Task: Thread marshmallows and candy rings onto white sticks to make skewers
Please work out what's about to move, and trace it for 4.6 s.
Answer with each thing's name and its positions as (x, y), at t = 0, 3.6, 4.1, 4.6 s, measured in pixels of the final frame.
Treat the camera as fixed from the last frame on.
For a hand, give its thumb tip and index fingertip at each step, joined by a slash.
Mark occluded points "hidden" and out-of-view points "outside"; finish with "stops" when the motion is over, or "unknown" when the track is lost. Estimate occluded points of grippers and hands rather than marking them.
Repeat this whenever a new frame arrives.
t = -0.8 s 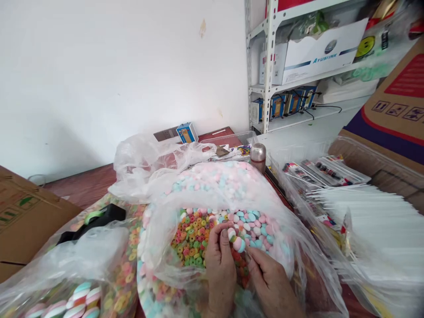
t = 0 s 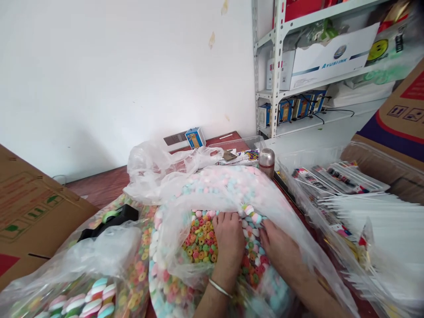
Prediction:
marshmallow and candy ring skewer: (254, 216) (232, 262) (196, 308) (68, 311)
left hand: (238, 220)/(242, 221) (224, 247)/(229, 249) (182, 293)/(194, 291) (80, 301)/(66, 296)
right hand: (260, 231)/(260, 237) (243, 288)/(234, 285) outside outside

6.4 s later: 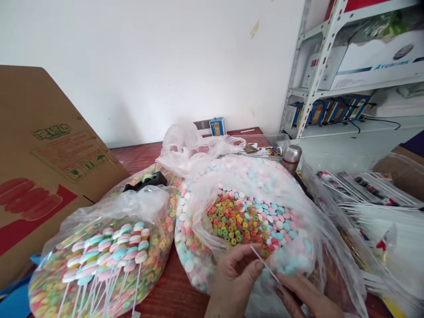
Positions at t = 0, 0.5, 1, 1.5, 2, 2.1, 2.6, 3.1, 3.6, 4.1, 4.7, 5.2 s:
white skewer stick: (266, 266) (272, 258) (293, 241) (306, 230) (293, 215) (295, 219) (282, 250) (288, 235) (276, 237) (276, 241) (257, 227) (245, 222)
pink marshmallow: hidden hidden hidden hidden hidden (278, 219) (276, 226) (269, 226) (264, 221) (268, 226) (255, 225) (243, 220)
left hand: (262, 259)/(260, 248) (265, 247)/(267, 242) (292, 275)/(305, 268) (281, 223)/(290, 219) (279, 216)/(284, 219) (280, 218)/(284, 216) (277, 221)/(277, 217) (275, 225)/(273, 219) (269, 221)/(264, 219) (271, 227)/(270, 226) (250, 236)/(248, 219) (227, 208)/(229, 204)

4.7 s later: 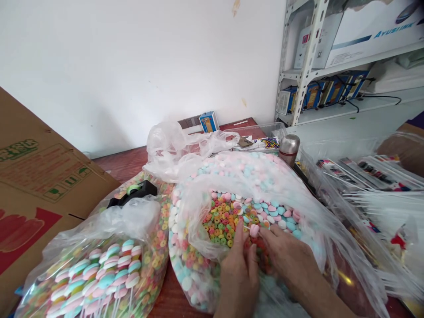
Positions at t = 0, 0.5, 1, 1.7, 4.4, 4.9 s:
white skewer stick: (257, 232) (243, 228) (241, 230) (256, 249) (280, 249) (272, 209)
pink marshmallow: (254, 231) (241, 226) (238, 229) (253, 248) (276, 248) (270, 207)
left hand: (249, 246)/(246, 226) (222, 215)/(225, 210) (223, 230)/(228, 228) (232, 249)/(239, 241) (279, 243)/(271, 245) (255, 208)/(262, 206)
right hand: (268, 243)/(261, 240) (258, 232)/(251, 233) (256, 235)/(249, 235) (274, 256)/(264, 258) (282, 259)/(270, 253) (275, 218)/(270, 217)

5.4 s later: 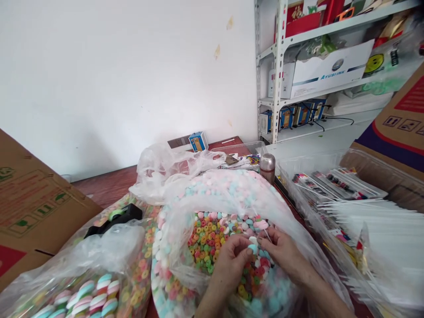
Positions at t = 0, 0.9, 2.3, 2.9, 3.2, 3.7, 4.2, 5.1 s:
white skewer stick: (264, 230) (269, 256) (255, 259) (242, 275) (240, 273) (259, 257) (250, 245) (243, 244)
pink marshmallow: (261, 225) (269, 255) (253, 254) (242, 274) (249, 267) (259, 257) (250, 245) (243, 244)
blue and white marshmallow: (253, 247) (242, 239) (248, 243) (247, 245) (247, 246) (247, 247) (239, 241) (231, 239)
left hand: (254, 250)/(254, 251) (246, 242)/(243, 238) (247, 250)/(245, 243) (229, 240)/(235, 255) (233, 243)/(237, 261) (206, 235)/(208, 231) (219, 242)/(226, 239) (217, 237)/(218, 238)
right hand: (258, 237)/(258, 242) (268, 269)/(266, 277) (252, 261)/(248, 276) (254, 297)/(248, 299) (252, 288)/(243, 293) (266, 262)/(265, 271) (265, 254)/(260, 259) (252, 249)/(251, 255)

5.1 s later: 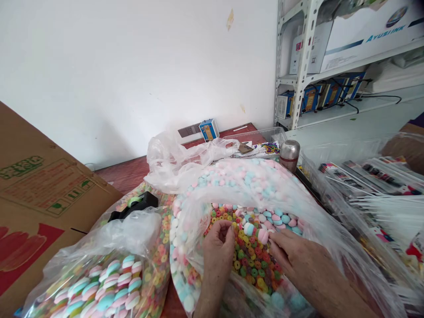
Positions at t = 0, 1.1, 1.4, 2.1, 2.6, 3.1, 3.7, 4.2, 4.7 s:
white skewer stick: (263, 236) (267, 246) (269, 250) (268, 265) (282, 257) (277, 259) (264, 258) (279, 253) (315, 235)
pink marshmallow: (263, 236) (267, 246) (271, 251) (269, 266) (282, 257) (278, 260) (264, 259) (280, 253) (316, 235)
blue and white marshmallow: (249, 230) (253, 234) (256, 239) (257, 253) (269, 243) (263, 246) (254, 243) (272, 246) (308, 221)
yellow candy ring: hidden (243, 228) (245, 231) (246, 245) (248, 239) (250, 235) (249, 234) (278, 223) (302, 213)
left hand: (235, 227)/(235, 229) (243, 231)/(242, 233) (245, 235)/(239, 228) (253, 251)/(246, 230) (236, 240)/(244, 238) (248, 234)/(249, 232) (246, 226)/(255, 230) (261, 230)/(281, 242) (276, 223)/(283, 220)
right hand: (273, 242)/(271, 248) (281, 261)/(273, 249) (281, 267)/(272, 255) (274, 274)/(265, 280) (288, 268)/(281, 270) (286, 273)/(283, 282) (277, 277)/(263, 268) (283, 262)/(270, 251) (320, 246)/(307, 242)

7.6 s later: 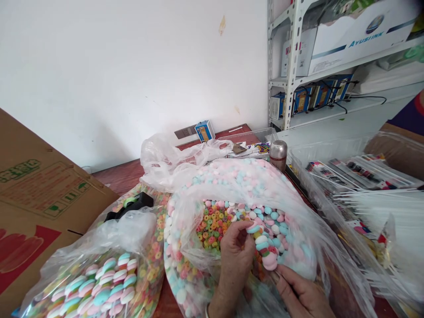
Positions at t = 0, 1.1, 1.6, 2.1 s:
white skewer stick: (268, 256) (248, 269) hidden hidden
pink marshmallow: (270, 261) (253, 276) hidden hidden
blue and white marshmallow: (262, 243) (241, 259) hidden hidden
right hand: (274, 277)/(266, 286) (240, 284)/(228, 269) unknown

